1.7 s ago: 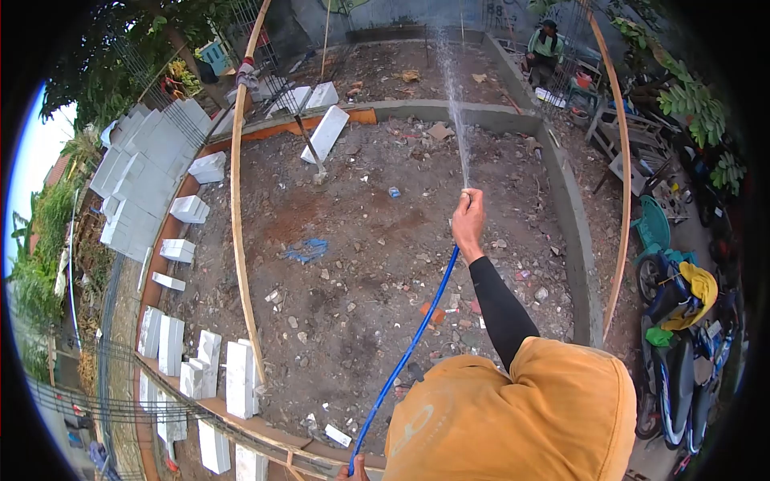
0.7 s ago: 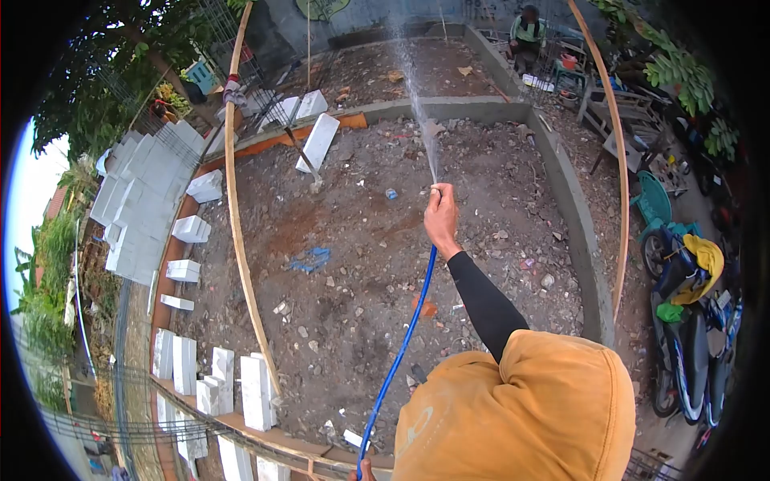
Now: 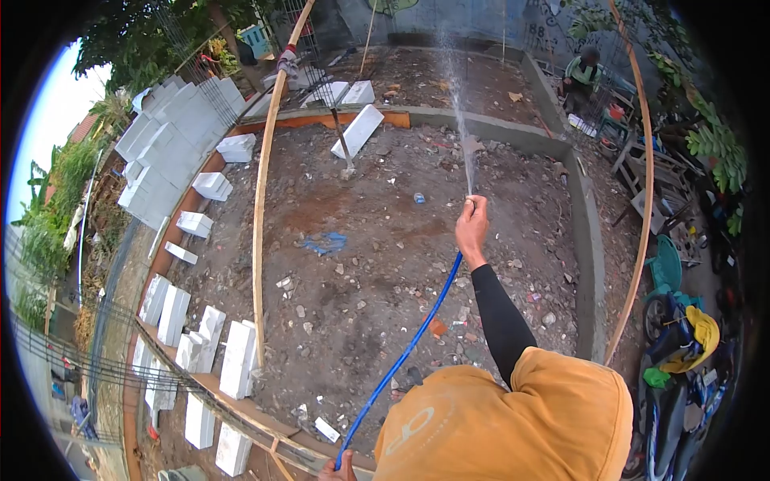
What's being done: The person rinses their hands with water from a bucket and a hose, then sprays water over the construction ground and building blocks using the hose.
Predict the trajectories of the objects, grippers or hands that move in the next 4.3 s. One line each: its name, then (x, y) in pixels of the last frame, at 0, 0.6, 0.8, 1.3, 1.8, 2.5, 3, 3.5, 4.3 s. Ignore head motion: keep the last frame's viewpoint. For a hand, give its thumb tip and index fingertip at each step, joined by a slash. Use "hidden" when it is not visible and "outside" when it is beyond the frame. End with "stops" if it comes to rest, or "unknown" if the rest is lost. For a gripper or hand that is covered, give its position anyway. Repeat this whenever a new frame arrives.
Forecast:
blue water hose: (409, 349) (410, 340) (408, 339) (406, 334) (416, 343) (416, 345) (407, 335) (396, 335) (416, 339)
left hand: (348, 451)/(342, 465) (344, 457)/(336, 450) (345, 453)/(338, 458) (346, 454)/(341, 466) (352, 453)/(347, 470) (352, 452)/(340, 463) (342, 451)/(338, 464) (337, 454)/(336, 468) (346, 451)/(344, 466)
right hand: (471, 200)/(471, 198) (457, 194)/(458, 191) (450, 191)/(451, 188) (449, 185)/(450, 183) (481, 187)/(481, 185) (487, 194)/(487, 192) (455, 187)/(455, 184) (443, 184)/(443, 181) (483, 189)/(484, 187)

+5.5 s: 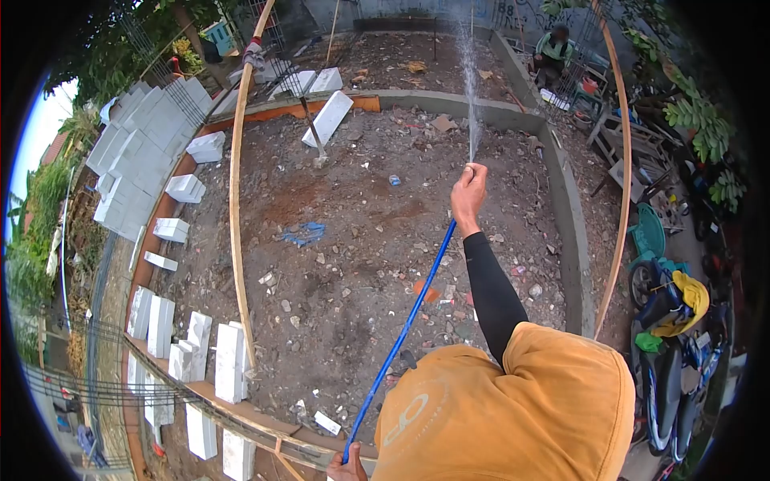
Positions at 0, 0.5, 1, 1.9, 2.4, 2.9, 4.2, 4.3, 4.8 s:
blue water hose: (409, 321) (409, 321) (407, 323) (398, 317) (379, 315) (360, 321) (306, 334) stops
left hand: (352, 444)/(351, 457) (350, 445)/(351, 460) (349, 444)/(349, 461) (348, 449)/(349, 464) (344, 450)/(342, 463) (334, 451)/(331, 467) (303, 467)/(306, 476) (301, 468)/(305, 477) (300, 469)/(301, 479)
right hand: (469, 169)/(471, 166) (469, 171)/(471, 168) (469, 175)/(471, 173) (435, 157)/(435, 155) (405, 149)/(406, 147) (387, 148)/(388, 146) (323, 127)/(325, 127) stops

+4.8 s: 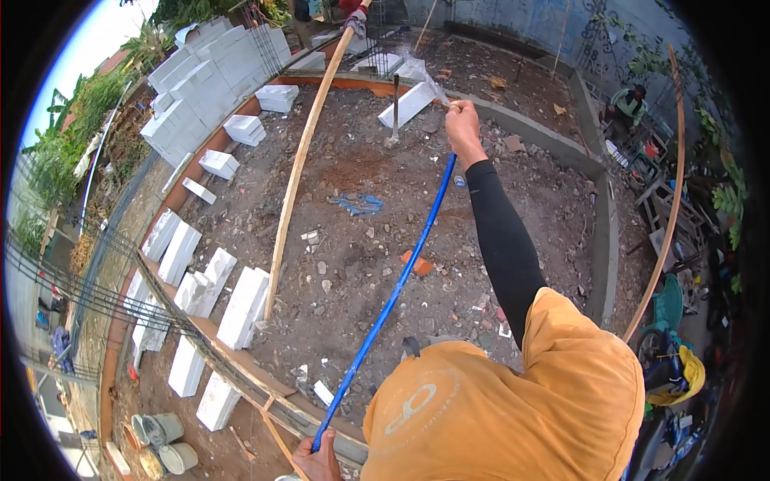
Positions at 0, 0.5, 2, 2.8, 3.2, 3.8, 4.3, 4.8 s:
blue water hose: (398, 289) (403, 290) (419, 301) (437, 302) (436, 300) (430, 305) (429, 315) (428, 316)
left hand: (327, 431)/(321, 444) (331, 434)/(320, 444) (335, 436)/(330, 449) (351, 433)/(341, 442) (359, 435)/(344, 443) (360, 437)/(354, 448) stops
right hand: (452, 104)/(453, 106) (455, 109)/(455, 108) (494, 113)/(494, 114) (514, 109)/(513, 110) (508, 100)/(505, 101) (504, 96)/(502, 97) stops

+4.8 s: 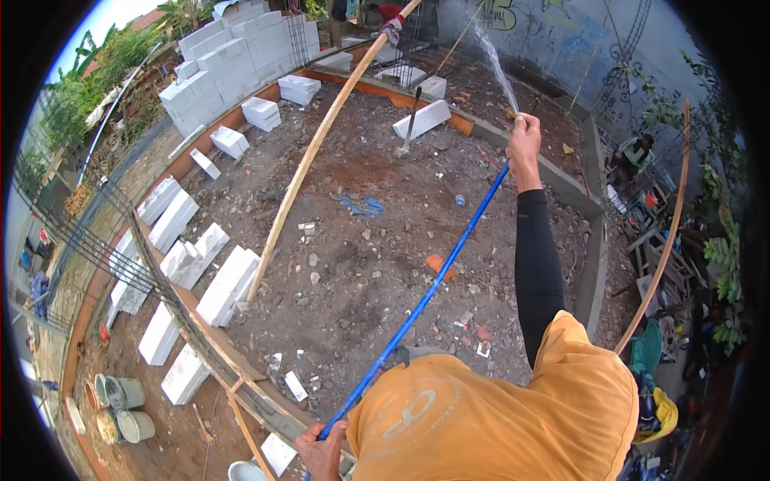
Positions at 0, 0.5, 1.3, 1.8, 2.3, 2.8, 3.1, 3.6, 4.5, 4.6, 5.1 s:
blue water hose: (426, 299) (429, 296) (439, 301) (441, 302) (444, 303) (445, 305) (445, 304) (444, 303) (448, 300) (447, 300) (442, 290)
left hand: (338, 424)/(332, 433) (342, 425)/(337, 434) (354, 427)/(349, 434) (352, 427)/(348, 434) (351, 425)/(345, 435) (352, 427)/(347, 437) (351, 428)/(346, 439) (350, 427)/(339, 436) (353, 424)/(331, 430) (353, 426)/(338, 433) (344, 425)/(331, 437)
right hand: (519, 116)/(517, 118) (519, 120)/(517, 121) (527, 129)/(526, 130) (532, 132)/(531, 133) (538, 133)/(537, 134) (539, 136)/(538, 137) (538, 138)/(538, 138) (540, 143)/(540, 143) (542, 158)/(542, 158) (536, 155)/(536, 155) (514, 138)/(513, 139)

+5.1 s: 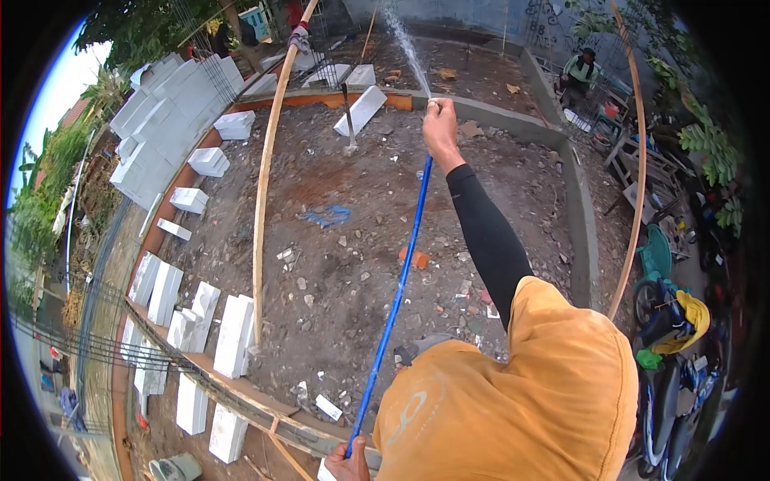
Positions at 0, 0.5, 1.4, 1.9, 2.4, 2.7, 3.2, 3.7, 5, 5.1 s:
blue water hose: (401, 286) (398, 289) (426, 278) (431, 278) (424, 282) (425, 286) (425, 286) (423, 280) (440, 294) (443, 295)
left hand: (358, 438)/(351, 453) (366, 438)/(356, 449) (398, 425)/(386, 431) (397, 418)/(398, 434) (393, 420)/(396, 437) (390, 422)/(392, 437) (386, 424)/(388, 441) (381, 426)/(382, 442) stops
right hand: (432, 103)/(432, 104) (425, 102)/(425, 104) (442, 121)/(441, 123) (445, 127)/(445, 129) (447, 126)/(446, 128) (448, 128)/(447, 130) (455, 121)/(454, 122) (457, 117)/(457, 117) (495, 145)/(495, 145) (498, 148)/(498, 148)

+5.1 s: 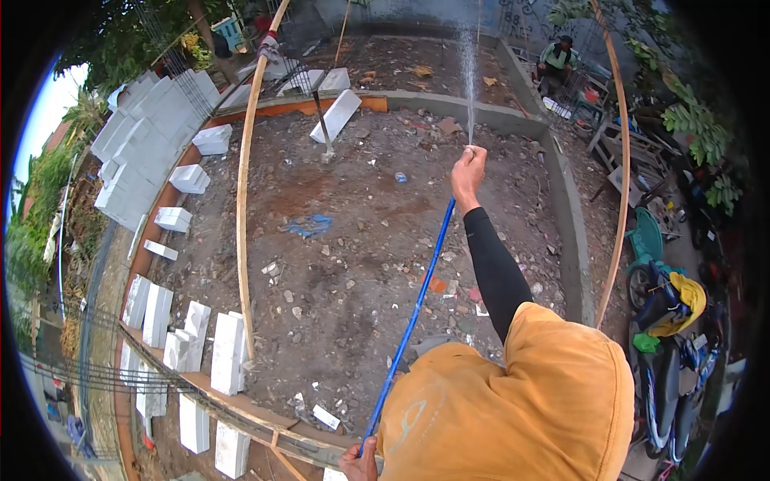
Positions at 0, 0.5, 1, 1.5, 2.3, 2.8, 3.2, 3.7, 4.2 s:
blue water hose: (416, 311) (400, 316) (347, 319) (261, 311) (219, 300) (223, 292) (226, 336) (157, 331) (153, 357)
left hand: (368, 439)/(367, 453) (364, 443)/(361, 453) (330, 453)/(335, 461) (259, 442)/(268, 455) (227, 426)/(237, 439) (224, 415)/(237, 428) (227, 443)/(237, 454) (183, 439)/(197, 455) (167, 430)/(175, 442)
right hand: (469, 150)/(469, 149) (446, 152)/(447, 150) (375, 145)/(376, 144) (295, 167)/(298, 166) (252, 173)/(255, 173) (258, 169)/(260, 168) (249, 215)/(251, 215) (167, 197)/(170, 195) (152, 215)/(152, 215)

